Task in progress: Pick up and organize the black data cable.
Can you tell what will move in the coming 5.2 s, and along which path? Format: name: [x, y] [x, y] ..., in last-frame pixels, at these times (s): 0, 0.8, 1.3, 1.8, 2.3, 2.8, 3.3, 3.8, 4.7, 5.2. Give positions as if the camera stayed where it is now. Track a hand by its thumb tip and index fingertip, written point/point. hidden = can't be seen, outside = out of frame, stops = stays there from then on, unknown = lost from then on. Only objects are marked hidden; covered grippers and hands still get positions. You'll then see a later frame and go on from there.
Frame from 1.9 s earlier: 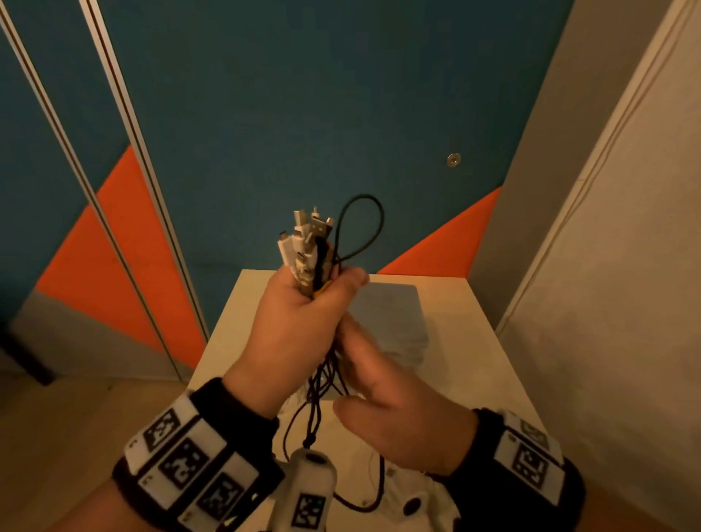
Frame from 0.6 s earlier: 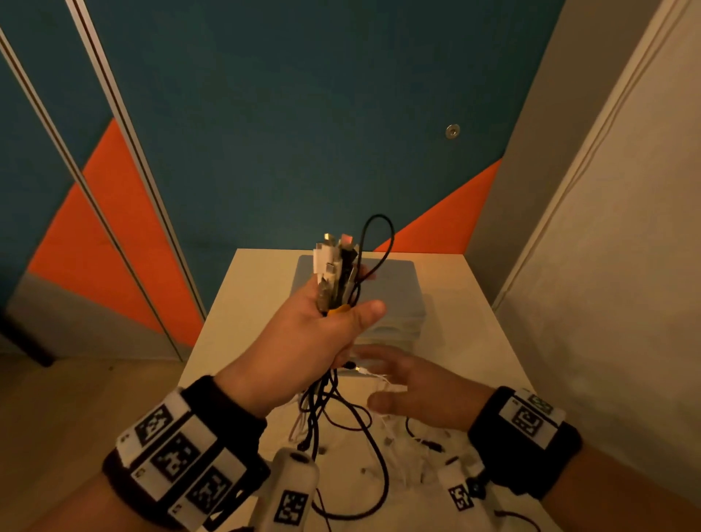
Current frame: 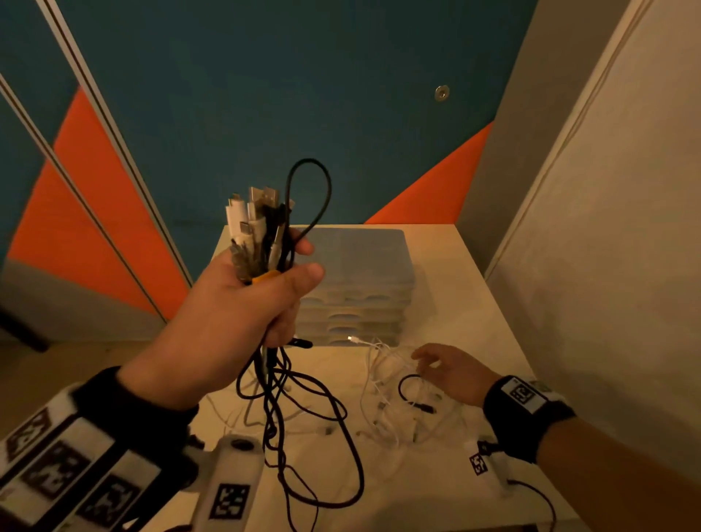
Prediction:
bundle of black and white cables: [266, 302] [252, 299] [344, 291] [359, 276] [310, 199] [354, 274] [299, 260] [291, 285] [283, 301] [366, 284]
white charging cable: [375, 356] [373, 335] [399, 266] [397, 268] [389, 312] [419, 286] hidden hidden hidden hidden
thin white cable: hidden hidden hidden hidden hidden hidden [378, 345] [378, 345] [351, 347] [399, 255]
left hand: [313, 273]/[309, 256] [295, 268]/[292, 257] [378, 255]/[380, 255] [384, 231]/[388, 254] [342, 140]/[323, 179] [390, 249]/[378, 260] [342, 228]/[316, 244] [340, 260]/[303, 272] [325, 273]/[298, 294] [397, 241]/[405, 257]
right hand: [416, 369]/[412, 364] [386, 333]/[383, 336] [395, 265]/[389, 276] [378, 292]/[374, 305] [410, 340]/[410, 350] [393, 272]/[390, 278] [442, 407]/[438, 394] [389, 358]/[379, 359] [356, 344]/[350, 345] [391, 259]/[399, 255]

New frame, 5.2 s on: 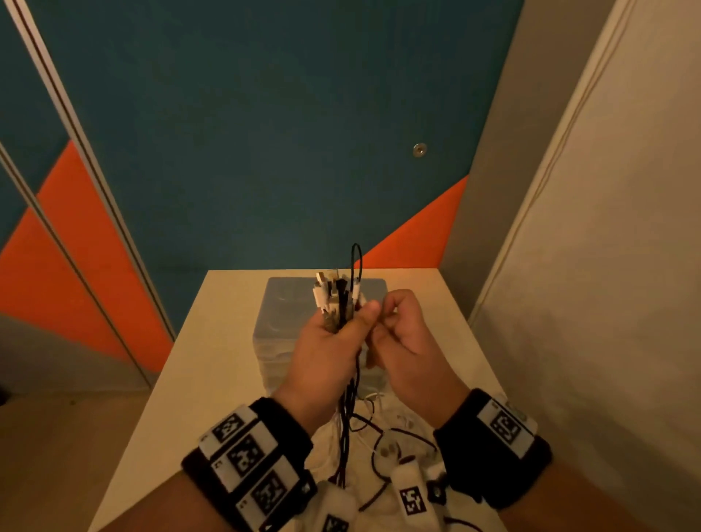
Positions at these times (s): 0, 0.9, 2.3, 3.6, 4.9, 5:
bundle of black and white cables: [344, 351] [286, 355] [341, 373] [310, 334] [228, 386] [246, 392]
short black data cable: [383, 437] [383, 437] [384, 383] [348, 398] [219, 463] [235, 461]
long white cable: hidden hidden hidden hidden [341, 376] [345, 355]
left hand: [376, 307]/[384, 323] [333, 300]/[305, 318] [376, 336]/[374, 343] [349, 293]/[337, 298] [271, 348]/[261, 355] [286, 350]/[273, 355]
right hand: [371, 323]/[378, 322] [395, 397]/[392, 405] [412, 343]/[403, 347] [354, 425]/[354, 430] [350, 389]/[340, 397] [364, 372]/[347, 375]

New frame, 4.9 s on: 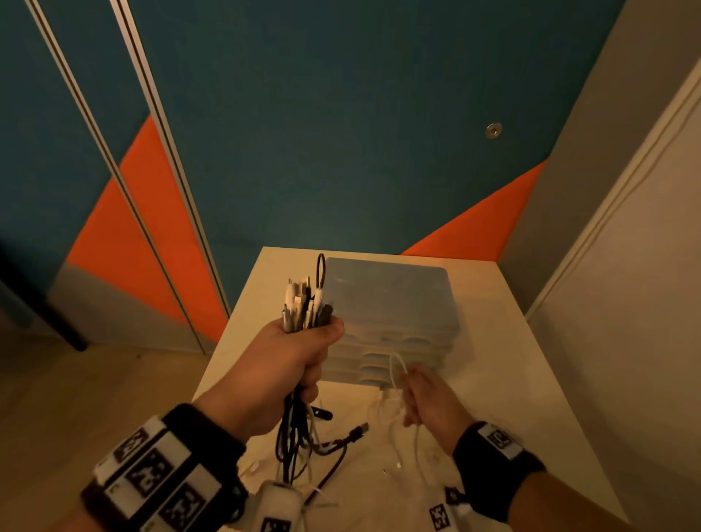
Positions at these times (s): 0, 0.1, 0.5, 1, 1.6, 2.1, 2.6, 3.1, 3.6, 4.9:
bundle of black and white cables: [301, 362] [315, 370] [389, 360] [341, 339] [427, 390] [378, 341] [359, 311] [281, 243] [411, 367] [342, 268]
short black data cable: [326, 445] [337, 444] [406, 438] [366, 398] hidden hidden hidden hidden hidden hidden
long white cable: [399, 364] [406, 343] [432, 354] [455, 350] [462, 306] [404, 289] [410, 377] [416, 363] [475, 282] [442, 198]
left hand: [343, 329]/[334, 335] [356, 332]/[343, 336] [432, 312]/[428, 329] [370, 297]/[355, 303] [460, 395]/[449, 403] [422, 293]/[413, 305] [379, 244]/[371, 272] [327, 189]/[298, 199] [461, 360]/[450, 357] [352, 186]/[352, 211]
right hand: [408, 378]/[398, 385] [425, 363]/[408, 364] [433, 370]/[414, 351] [549, 408]/[545, 409] [451, 319]/[438, 334] [414, 354]/[418, 374] [413, 408]/[420, 423] [448, 409]/[455, 426] [471, 294]/[452, 306] [408, 414]/[407, 385]

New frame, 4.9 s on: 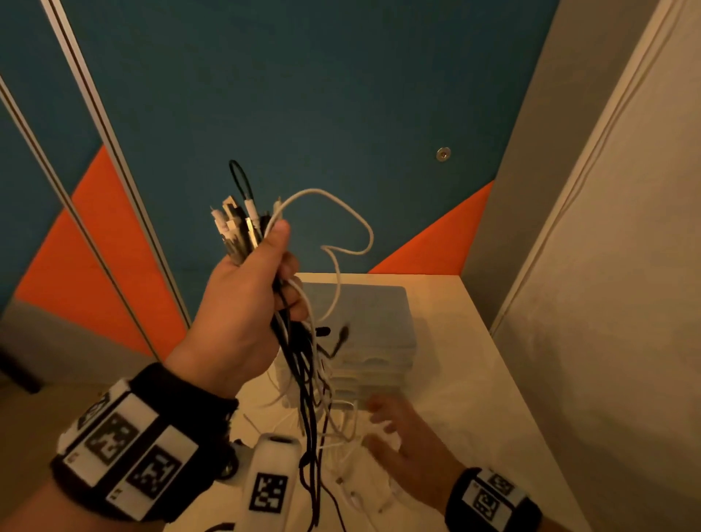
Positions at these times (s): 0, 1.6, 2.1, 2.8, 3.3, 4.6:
bundle of black and white cables: [274, 302] [263, 352] [229, 387] [237, 399] [245, 403] [345, 381]
white USB cable: hidden [359, 461] [359, 461] [297, 435] [282, 405] [381, 381]
left hand: [281, 222]/[281, 246] [303, 307]/[278, 327] [269, 343]/[242, 366] [281, 359]/[251, 380] [284, 356]/[259, 378] [379, 339]/[382, 348]
right hand: [360, 439]/[359, 409] [466, 510]/[457, 518] [343, 416]/[347, 421] [353, 437]/[354, 433] [375, 390]/[377, 390] [375, 349]/[384, 303]

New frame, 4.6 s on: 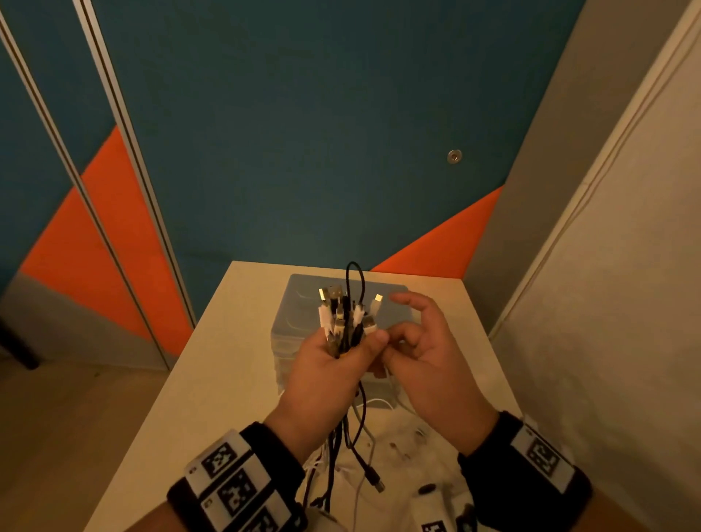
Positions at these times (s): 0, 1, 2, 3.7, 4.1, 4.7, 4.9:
bundle of black and white cables: [344, 373] [338, 353] [330, 319] hidden [295, 360] [323, 350] [349, 352]
white USB cable: [386, 367] [475, 384] [457, 313] hidden hidden hidden hidden
white USB cable: hidden hidden hidden [427, 427] [415, 425] [430, 333] [400, 314]
left hand: [380, 334]/[382, 343] [376, 319]/[376, 315] [366, 263]/[374, 287] unknown
right hand: [376, 344]/[387, 299] [419, 353]/[412, 360] [413, 391]/[406, 397] unknown

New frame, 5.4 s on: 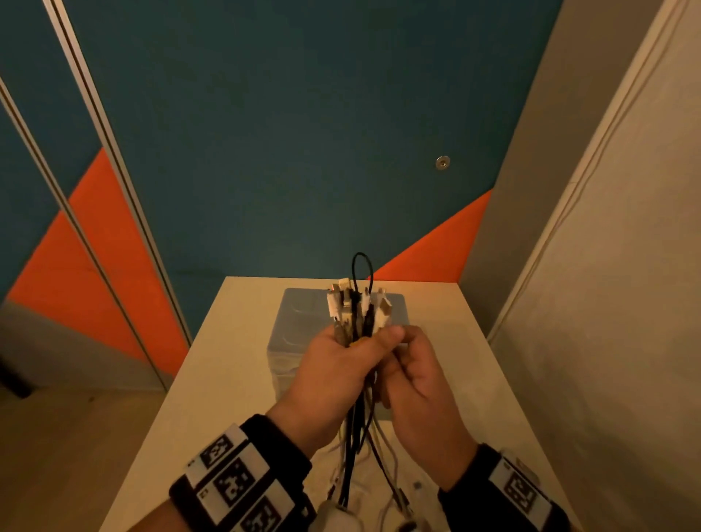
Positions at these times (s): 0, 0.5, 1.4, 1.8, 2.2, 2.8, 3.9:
bundle of black and white cables: [357, 373] [328, 349] [306, 370] [311, 379] [350, 381] [352, 383] [274, 313]
white USB cable: [381, 356] [365, 379] hidden hidden hidden hidden hidden
white USB cable: hidden hidden [444, 463] [473, 406] [412, 375] [382, 376] hidden
left hand: [399, 324]/[394, 337] [344, 287]/[351, 303] [344, 338]/[331, 347] [345, 338]/[339, 349] [383, 332]/[371, 346] [377, 330]/[384, 334] [294, 249]/[284, 274]
right hand: [382, 350]/[371, 340] [369, 400]/[362, 418] [457, 472]/[457, 451] [474, 392]/[471, 396] [412, 326]/[410, 339] [376, 350]/[377, 366] [423, 494]/[433, 496]

